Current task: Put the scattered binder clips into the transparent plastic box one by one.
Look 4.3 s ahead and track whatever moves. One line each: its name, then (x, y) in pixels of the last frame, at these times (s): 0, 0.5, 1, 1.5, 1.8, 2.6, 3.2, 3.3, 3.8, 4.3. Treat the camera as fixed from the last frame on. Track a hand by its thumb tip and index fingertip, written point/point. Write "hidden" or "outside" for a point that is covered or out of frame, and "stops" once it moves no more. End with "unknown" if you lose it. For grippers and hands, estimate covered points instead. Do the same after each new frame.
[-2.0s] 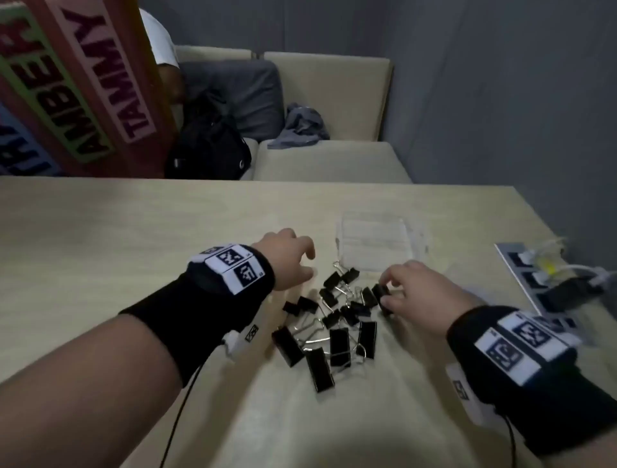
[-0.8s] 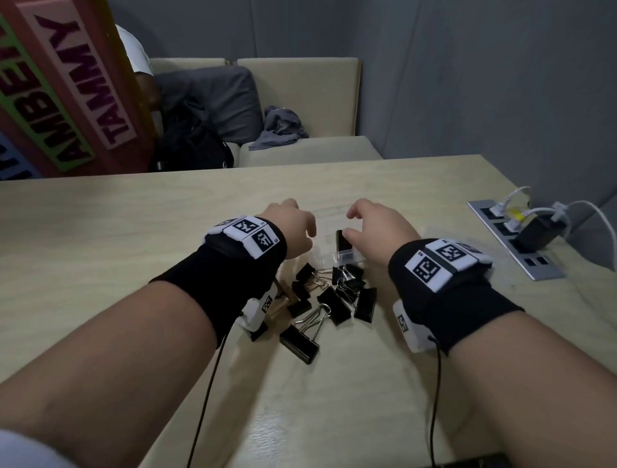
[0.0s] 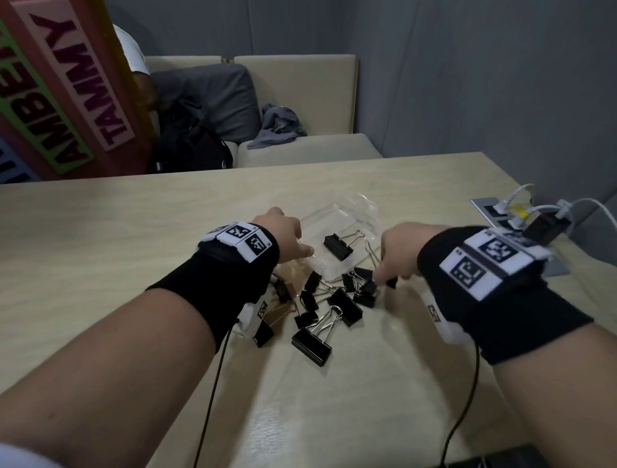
transparent plastic box: (337, 236) (333, 237) (340, 236) (337, 236) (331, 239) (321, 243) (318, 244) (315, 246) (310, 245) (310, 245)
large black binder clip: (389, 280) (358, 244) (356, 239) stops
large black binder clip: (344, 307) (344, 307) (339, 300) (348, 289) (341, 221) (326, 249) (314, 268) (305, 271) stops
large black binder clip: (311, 346) (311, 346) (311, 346) (311, 346) (311, 346) (311, 346) (311, 346) (311, 346) (322, 332) (322, 218)
left hand: (314, 250)/(297, 237) (312, 251)/(295, 237) (315, 251)/(294, 231) (316, 253)/(287, 241) (290, 239)/(280, 238) (293, 243)/(275, 241) (296, 246)/(274, 243) (291, 243)/(270, 238) (297, 334)/(308, 300) (299, 306)/(302, 298)
right hand: (373, 278)/(399, 275) (357, 231)/(372, 235) (344, 320)/(346, 287) (355, 303)/(359, 281) (346, 215)/(349, 215) (336, 247)/(352, 241) (327, 241)/(306, 246) (329, 244)/(301, 233) (329, 347)/(338, 319) (320, 229)/(347, 232)

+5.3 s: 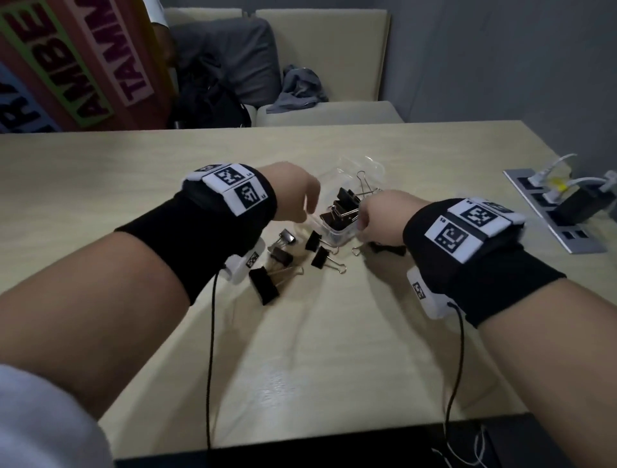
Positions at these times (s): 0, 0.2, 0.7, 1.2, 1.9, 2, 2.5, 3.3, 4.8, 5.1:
transparent plastic box: (342, 203) (342, 203) (342, 203) (339, 204) (343, 202) (320, 206) stops
large black binder clip: (263, 285) (261, 286) (290, 259) (354, 162) (351, 197) stops
small black binder clip: (313, 241) (313, 241) (313, 241) (313, 241) (313, 241) (313, 241) (313, 241) (313, 241) (279, 272) (269, 251)
small black binder clip: (281, 256) (281, 256) (281, 256) (281, 256) (281, 256) (281, 256) (280, 231) (279, 202) (286, 197) (286, 197)
small black binder clip: (369, 243) (369, 243) (369, 243) (369, 243) (371, 240) (367, 239) (364, 283) (364, 283) hidden hidden
small black binder clip: (393, 225) (393, 225) (393, 225) (393, 225) (379, 230) (374, 231) (380, 223) (316, 196) (312, 188) (312, 188)
left hand: (306, 214)/(312, 209) (267, 271)/(268, 236) (287, 266)/(268, 253) (323, 201)/(315, 182) (330, 221)/(308, 207) (304, 227)/(283, 221) (296, 264)/(288, 249) (288, 189)/(284, 195) (294, 273)/(291, 252) (284, 243)/(282, 242)
right hand: (366, 230)/(364, 229) (328, 247)/(323, 246) (301, 276)/(295, 243) (369, 161)/(363, 160) (361, 254)/(382, 225) (362, 250)/(377, 225) (377, 233)/(377, 227) (307, 183)/(316, 149) (344, 256)/(337, 243) (333, 201)/(333, 200)

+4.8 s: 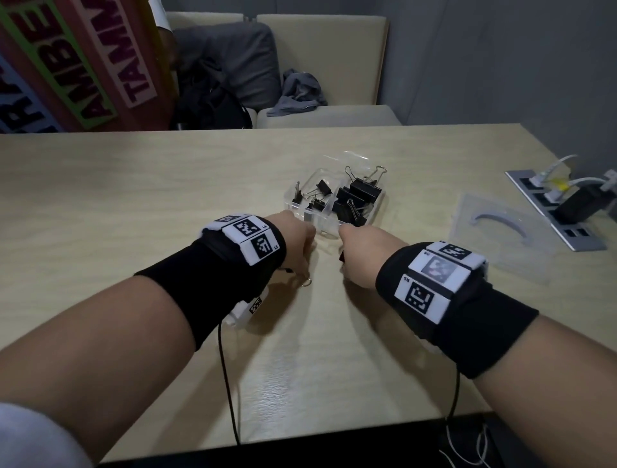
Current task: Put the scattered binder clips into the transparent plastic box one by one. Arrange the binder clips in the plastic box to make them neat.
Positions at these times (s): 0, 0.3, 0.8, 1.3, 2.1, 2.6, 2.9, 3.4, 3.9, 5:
transparent plastic box: (335, 200) (335, 200) (335, 200) (331, 229) (339, 230) stops
large black binder clip: (364, 190) (364, 190) (364, 190) (364, 190) (360, 205) (360, 211) (358, 208) (359, 213) (352, 205) (365, 205)
small black binder clip: (292, 270) (283, 248) hidden hidden hidden hidden hidden hidden hidden hidden
left hand: (307, 271)/(302, 251) (297, 241)/(294, 241) (303, 173)/(312, 161) (305, 224)/(306, 221) (336, 243)/(347, 233) (339, 213)/(347, 204) (339, 211)/(350, 198) (322, 208)/(343, 189) (323, 207)/(338, 192) (344, 222)/(338, 220)
right hand: (356, 254)/(347, 242) (346, 200)/(345, 199) (341, 182)/(339, 185) (362, 248)/(361, 248) (356, 218)/(353, 194) (384, 200)/(363, 191) (345, 230)/(373, 230) (363, 198)/(379, 220) (354, 213)/(362, 218) (370, 189)/(365, 185)

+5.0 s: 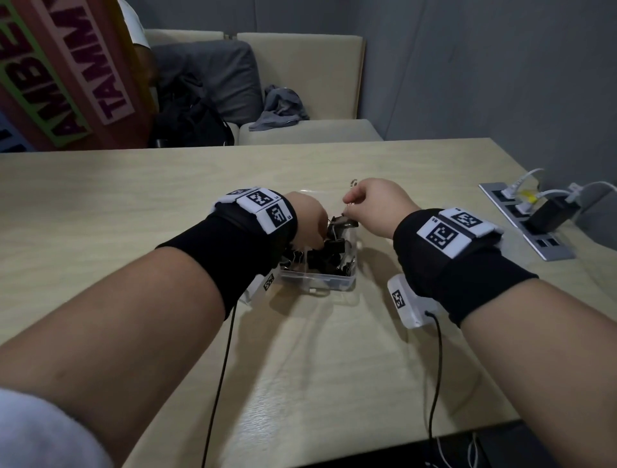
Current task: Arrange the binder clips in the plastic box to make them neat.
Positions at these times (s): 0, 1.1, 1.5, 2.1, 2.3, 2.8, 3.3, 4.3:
large black binder clip: (344, 222) (330, 224) (326, 210) (320, 212) (323, 221) (333, 228) (323, 226) (344, 209)
left hand: (324, 240)/(318, 237) (307, 230)/(316, 218) (302, 241)/(301, 222) (306, 242)/(319, 229) (299, 244)/(319, 233) (306, 223)/(312, 212) (310, 230)/(308, 226) (319, 224)/(317, 229)
right hand: (348, 206)/(343, 202) (344, 219)/(322, 210) (328, 217)/(339, 211) (332, 207)/(318, 209) (317, 205)/(321, 203) (317, 212)/(324, 215) (331, 207)/(337, 215) (350, 176)/(348, 183)

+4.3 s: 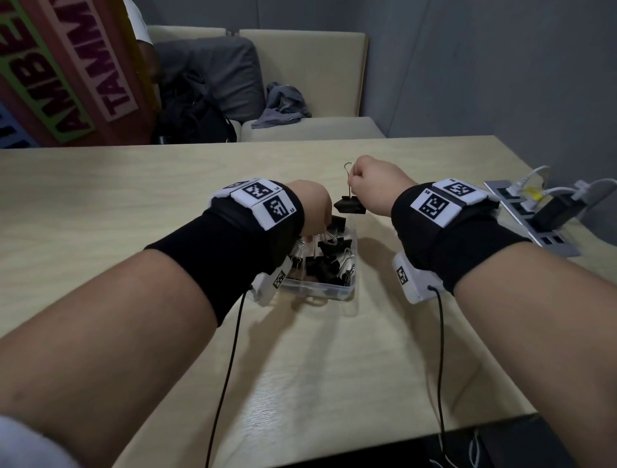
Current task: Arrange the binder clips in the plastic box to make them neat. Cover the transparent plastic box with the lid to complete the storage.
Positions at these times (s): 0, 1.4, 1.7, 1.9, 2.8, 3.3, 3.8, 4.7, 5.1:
transparent lid with handle: (486, 225) (486, 225) (486, 225) (452, 228) (421, 240) (420, 242) (417, 243) (374, 216) (307, 263)
large black binder clip: (350, 206) (339, 224) (339, 224) (337, 222) (340, 247) (338, 246) (336, 207) (336, 229) hidden
left hand: (325, 221)/(323, 225) (334, 250)/(322, 237) (331, 243)/(323, 231) (328, 223)/(316, 216) (336, 215)/(343, 203) (325, 247)/(324, 232) (322, 212)/(315, 211) (335, 245)/(331, 208) (306, 206)/(272, 211)
right hand: (357, 172)/(354, 179) (367, 215)/(370, 213) (420, 264)/(430, 257) (404, 272)/(422, 267) (375, 263)/(401, 238) (373, 262)/(401, 239) (378, 260)/(398, 234) (355, 216)/(378, 204) (290, 253)/(310, 235)

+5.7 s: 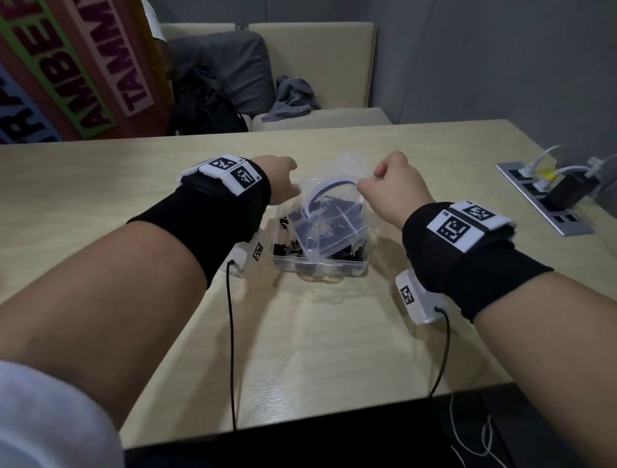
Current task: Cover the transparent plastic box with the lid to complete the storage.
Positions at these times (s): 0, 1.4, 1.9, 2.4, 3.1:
transparent plastic box: (321, 243) (321, 243) (321, 243) (321, 243) (331, 233)
transparent lid with handle: (330, 205) (321, 220) (317, 220) (321, 220) (333, 213)
left hand: (299, 185)/(291, 161) (288, 217)/(292, 187) (309, 219)/(286, 192) (310, 229)/(284, 195) (305, 216)/(284, 201)
right hand: (366, 178)/(376, 171) (348, 218)/(348, 198) (330, 273)/(333, 228) (325, 260)/(336, 235) (350, 243)/(344, 217)

